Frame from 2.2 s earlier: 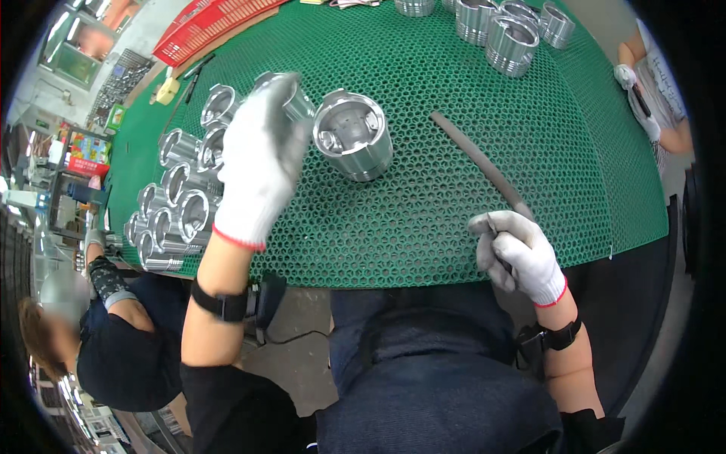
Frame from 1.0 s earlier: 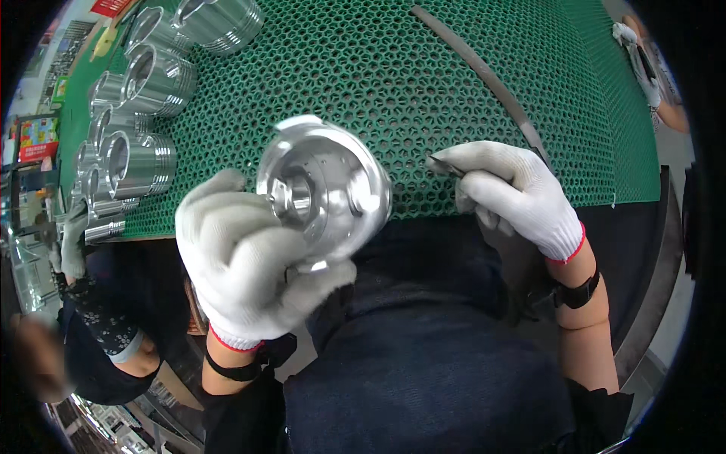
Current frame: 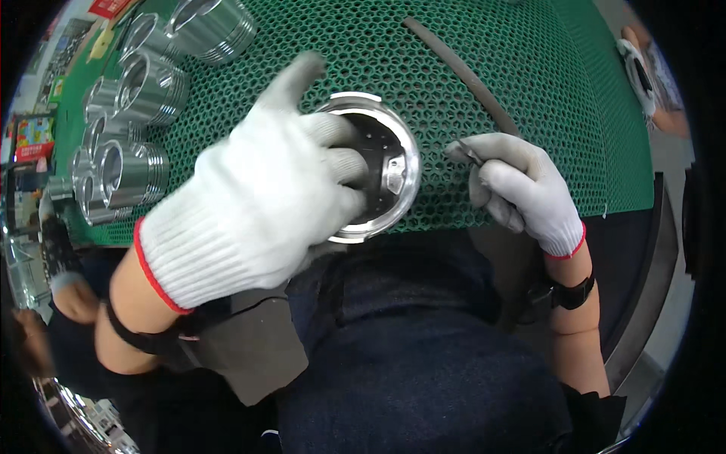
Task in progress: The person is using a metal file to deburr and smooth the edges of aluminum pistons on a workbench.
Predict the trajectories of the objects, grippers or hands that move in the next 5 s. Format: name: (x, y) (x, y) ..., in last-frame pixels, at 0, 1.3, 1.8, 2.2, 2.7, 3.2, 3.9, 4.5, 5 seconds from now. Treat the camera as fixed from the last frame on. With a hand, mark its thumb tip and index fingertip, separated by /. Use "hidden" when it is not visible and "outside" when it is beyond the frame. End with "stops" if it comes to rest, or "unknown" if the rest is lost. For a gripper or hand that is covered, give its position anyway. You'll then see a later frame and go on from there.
aluminum piston: (361, 168) (345, 169) (353, 148) (350, 153) (358, 155) (346, 190) (79, 197) (86, 187) (86, 187)
aluminum piston: outside outside outside outside outside outside outside outside (496, 18)
long metal file: (467, 77) (467, 77) (463, 78) (493, 183) (370, 134) (416, 51) (439, 52) (431, 47) (431, 47)
small metal deburring blade: (470, 154) (493, 145) (497, 174) (500, 210) (499, 262) hidden hidden hidden hidden
left hand: (340, 247)/(341, 206) (322, 302)/(337, 243) (353, 231)/(350, 196) (368, 228)/(364, 195) (373, 231)/(371, 199) (344, 275)/(333, 241) (83, 189)/(69, 184) (256, 203)/(252, 185) (255, 195)/(250, 178)
right hand: (486, 169)/(454, 152) (503, 158)/(467, 136) (497, 150)/(505, 113) (529, 264)/(524, 206) (480, 209)/(424, 144) (503, 102)/(475, 52) (519, 139)/(514, 114) outside outside

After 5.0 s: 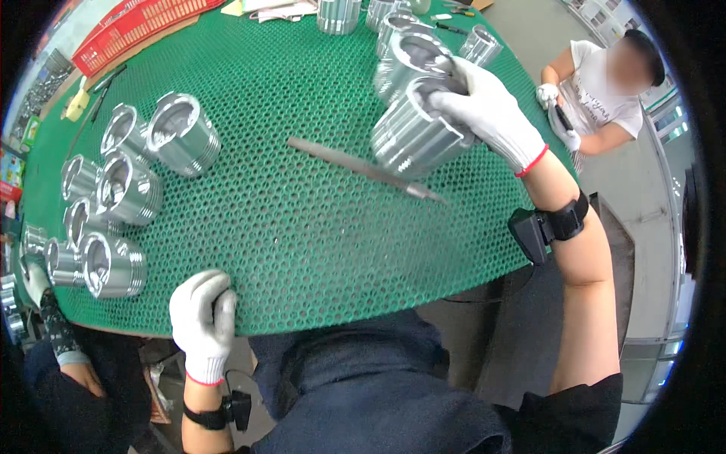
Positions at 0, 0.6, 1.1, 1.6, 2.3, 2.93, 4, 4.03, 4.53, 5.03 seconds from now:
aluminum piston: (417, 128) (277, 240) (268, 284) (270, 320) (267, 275) (294, 278) stops
aluminum piston: (411, 66) (246, 180) stops
small metal deburring blade: hidden hidden (324, 263) (323, 318) (360, 287) (391, 257) (411, 247) (411, 247) (407, 244) (424, 258)
left hand: (225, 294)/(222, 281) (261, 316)/(248, 282) (235, 278)/(233, 267) (304, 369)/(305, 355) (283, 334)/(269, 308) (266, 315)/(284, 301) (294, 438)/(310, 414) (297, 440)/(312, 413) (315, 435)/(334, 415) (243, 389)/(237, 364)
right hand: (432, 98)/(432, 70) (400, 233)/(378, 187) (376, 271)/(333, 257) (360, 318)/(332, 307) (412, 267)/(376, 239) (403, 267)/(376, 254) (415, 260)/(387, 243) (415, 260)/(387, 242) (411, 258)/(384, 238) (425, 270)/(398, 251)

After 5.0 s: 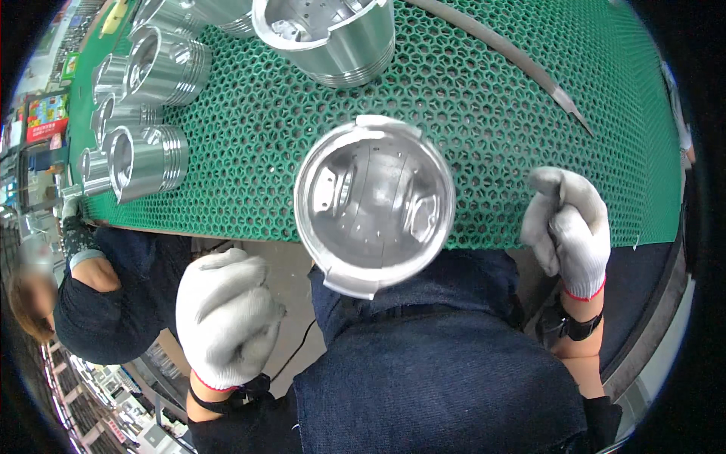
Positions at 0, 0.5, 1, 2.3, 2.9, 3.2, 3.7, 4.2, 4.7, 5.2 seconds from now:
aluminum piston: (374, 204) (375, 199) (89, 174) (89, 174) (89, 174) (89, 174) (89, 174) hidden hidden hidden
aluminum piston: (327, 37) (327, 37) (327, 37) outside (337, 179) (342, 185) (333, 210) (362, 146) (385, 174) (384, 199)
small metal deburring blade: (559, 195) (564, 184) (558, 160) (553, 159) (526, 176) (509, 187) (473, 207) (499, 189) (524, 171) (540, 167)
left hand: (290, 321)/(286, 293) (360, 279)/(382, 243) (361, 418)/(360, 293) (415, 47)/outside (308, 154)/(301, 123) (319, 198)/(291, 183) (381, 295)/(334, 282) (359, 231)/(357, 205) (349, 244)/(364, 216) (365, 113)/(445, 44)
right hand: (560, 214)/(526, 172) (562, 201)/(525, 161) (563, 184)/(530, 140) (557, 173)/(535, 134) (512, 213)/(481, 158) (470, 191)/(424, 163) (500, 234)/(469, 205) (496, 187)/(469, 159) (535, 192)/(501, 166) (543, 183)/(511, 155)

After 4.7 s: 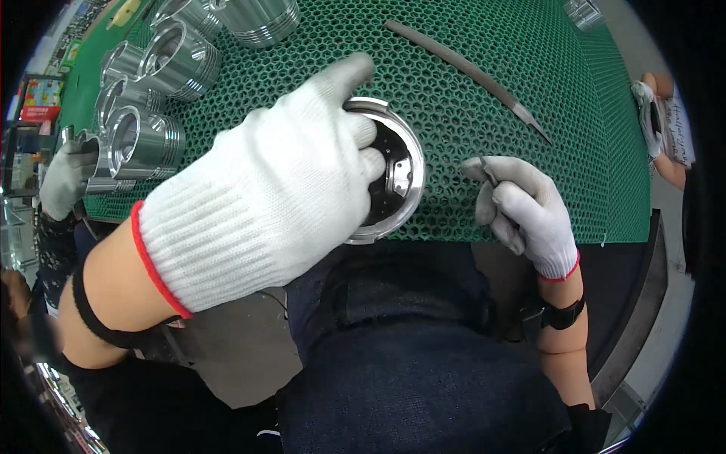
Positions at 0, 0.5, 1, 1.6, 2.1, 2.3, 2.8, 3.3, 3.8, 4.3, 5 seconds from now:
aluminum piston: (369, 170) (366, 186) (369, 195) (372, 165) (346, 175) (350, 168) (350, 168) (350, 175) (334, 172) (337, 182) (356, 184)
long metal file: (476, 75) (476, 75) (476, 75) (476, 75) (476, 75) (476, 75) (473, 100) (505, 203) (346, 121) (433, 216) (383, 242)
small metal deburring blade: (489, 173) (503, 169) (504, 170) (506, 171) (504, 166) (481, 171) (468, 193) (452, 218) (432, 246) (566, 265) hidden
left hand: (336, 229)/(350, 203) (356, 116)/(424, 61) (365, 120)/(424, 80) (310, 107)/(396, 75) (269, 177)/(332, 132) (268, 235)/(291, 153) (298, 293)/(294, 228) (371, 235)/(352, 187) (378, 236)/(261, 124) (307, 188)/(294, 123) (347, 174)/(345, 127)
right hand: (499, 188)/(469, 170) (506, 181)/(477, 161) (507, 186)/(477, 161) (515, 181)/(477, 163) (513, 181)/(478, 158) (506, 185)/(484, 146) (503, 174)/(506, 135) (525, 274)/(536, 220) (476, 209)/(427, 157) (527, 293)/(486, 247) (479, 312)/(425, 256)

